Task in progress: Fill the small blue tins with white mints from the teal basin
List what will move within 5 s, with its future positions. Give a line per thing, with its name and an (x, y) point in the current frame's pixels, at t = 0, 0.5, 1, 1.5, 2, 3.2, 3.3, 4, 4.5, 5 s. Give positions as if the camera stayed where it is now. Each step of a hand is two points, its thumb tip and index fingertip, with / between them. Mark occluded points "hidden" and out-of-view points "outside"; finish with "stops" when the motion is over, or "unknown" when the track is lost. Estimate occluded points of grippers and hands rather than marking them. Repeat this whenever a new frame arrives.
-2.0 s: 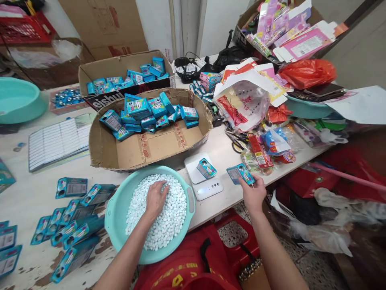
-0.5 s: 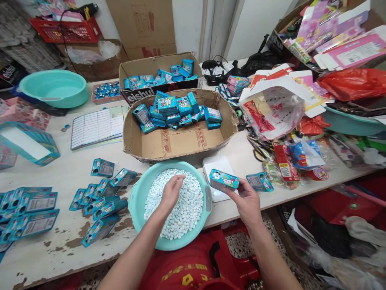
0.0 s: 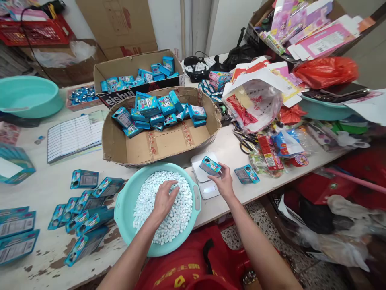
small blue mint tin: (210, 166) (211, 165) (211, 165) (171, 177) (104, 233) (102, 237) stops
small blue mint tin: (247, 174) (247, 174) (247, 174) (234, 168) (212, 165) (211, 162) (212, 163) (197, 187) (197, 192) (194, 199)
left hand: (177, 186)/(179, 183) (180, 175)/(182, 174) (196, 169)/(199, 164) (172, 184)/(168, 172) (104, 234)/(93, 236) (172, 189)/(170, 187) (171, 188)/(170, 187) (170, 186)/(175, 184) (175, 192)/(180, 191) (178, 205)/(190, 189)
right hand: (211, 174)/(220, 166) (255, 188)/(261, 187) (251, 186)/(261, 183) (232, 170)/(239, 166) (227, 170)/(232, 165) (209, 166)/(215, 159) (207, 165)/(213, 160) (194, 192)/(195, 182) (194, 198)/(195, 188) (187, 204)/(187, 193)

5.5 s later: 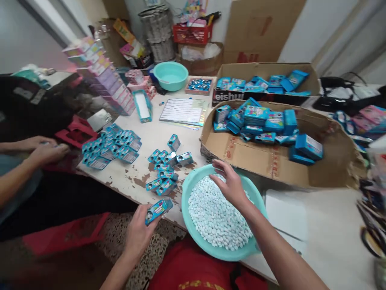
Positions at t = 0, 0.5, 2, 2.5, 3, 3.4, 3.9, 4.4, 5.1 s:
small blue mint tin: (158, 211) (172, 197) hidden hidden hidden hidden hidden hidden hidden
small blue mint tin: hidden hidden hidden (252, 115) (251, 132) (304, 193) (332, 286) (257, 229) (252, 223)
bunch of small blue tins: (167, 162) (165, 163) (134, 152) hidden hidden hidden hidden hidden hidden
left hand: (161, 212)/(158, 206) (175, 195)/(150, 194) (175, 172)/(175, 167) (166, 157)/(166, 157) (214, 182)/(212, 173) (235, 191)/(230, 185) (231, 190)/(228, 189) (245, 184)/(239, 191) (256, 184)/(249, 191)
right hand: (210, 175)/(212, 161) (185, 165)/(183, 140) (156, 146)/(159, 135) (248, 121)/(259, 105) (248, 136)/(249, 127) (291, 197)/(284, 183) (343, 280)/(336, 269) (250, 233)/(257, 223) (246, 226)/(253, 215)

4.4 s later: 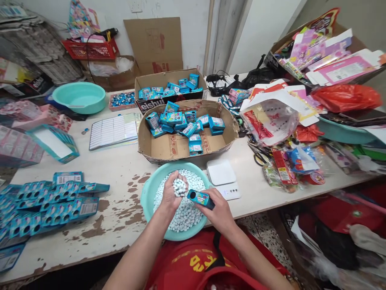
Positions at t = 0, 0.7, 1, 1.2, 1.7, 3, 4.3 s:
small blue mint tin: (200, 198) (197, 196) (197, 196) (196, 198) (196, 195) (203, 190) (192, 196)
left hand: (179, 173)/(180, 180) (184, 169)/(185, 176) (185, 170)/(186, 177) (187, 169)/(186, 175) (187, 169)/(187, 174) (186, 180)/(183, 186) (166, 168)/(176, 178)
right hand: (198, 204)/(199, 194) (195, 201)/(195, 191) (195, 201)/(195, 191) (195, 201)/(195, 191) (195, 198)/(194, 189) (202, 195)/(204, 186) (192, 199)/(191, 190)

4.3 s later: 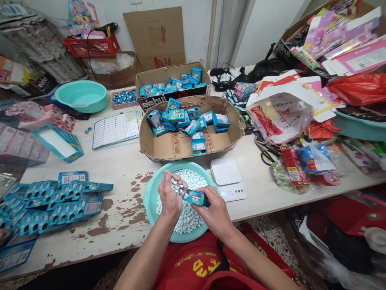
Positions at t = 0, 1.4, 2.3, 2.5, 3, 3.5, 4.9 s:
small blue mint tin: (195, 198) (213, 187) (231, 167) stops
small blue mint tin: hidden hidden (202, 139) (209, 168) (236, 238) (209, 201) (195, 194)
left hand: (168, 169)/(179, 180) (182, 170)/(181, 169) (191, 132)/(199, 135) (210, 180)/(209, 166) (184, 182)/(177, 180) (185, 180)/(182, 182) (179, 166)/(183, 174)
right hand: (195, 201)/(194, 192) (215, 189)/(218, 181) unknown

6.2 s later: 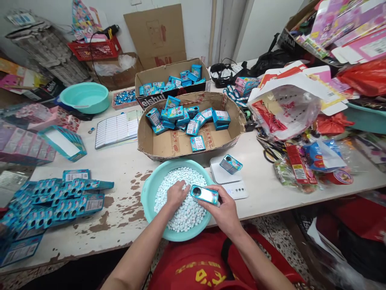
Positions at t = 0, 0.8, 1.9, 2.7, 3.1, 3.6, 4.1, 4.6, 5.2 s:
small blue mint tin: (204, 195) (184, 194) (188, 190) (297, 230) (293, 234) (289, 238) (285, 233) (274, 229) (275, 231)
left hand: (190, 184)/(186, 186) (166, 168)/(167, 173) (179, 165)/(177, 169) unknown
right hand: (200, 199)/(205, 189) (185, 196)/(183, 188) (185, 194)/(186, 187) (302, 232)/(316, 229) unknown

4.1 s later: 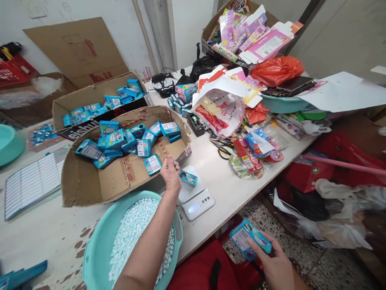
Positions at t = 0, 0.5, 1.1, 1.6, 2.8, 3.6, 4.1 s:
small blue mint tin: (188, 178) (188, 178) (188, 178) (188, 178) (188, 178) (188, 178) (175, 180)
small blue mint tin: (250, 239) (241, 238) (241, 241) (242, 242) (232, 256) (228, 212) (211, 186)
left hand: (170, 153)/(173, 165) (144, 215)/(144, 216) (160, 198)/(162, 202) (183, 175)/(183, 175) unknown
right hand: (250, 236)/(256, 232) (239, 237)/(246, 229) (241, 241)/(247, 233) (243, 240)/(248, 233) (231, 260)/(238, 244) (228, 213)/(230, 204) (209, 189)/(211, 181)

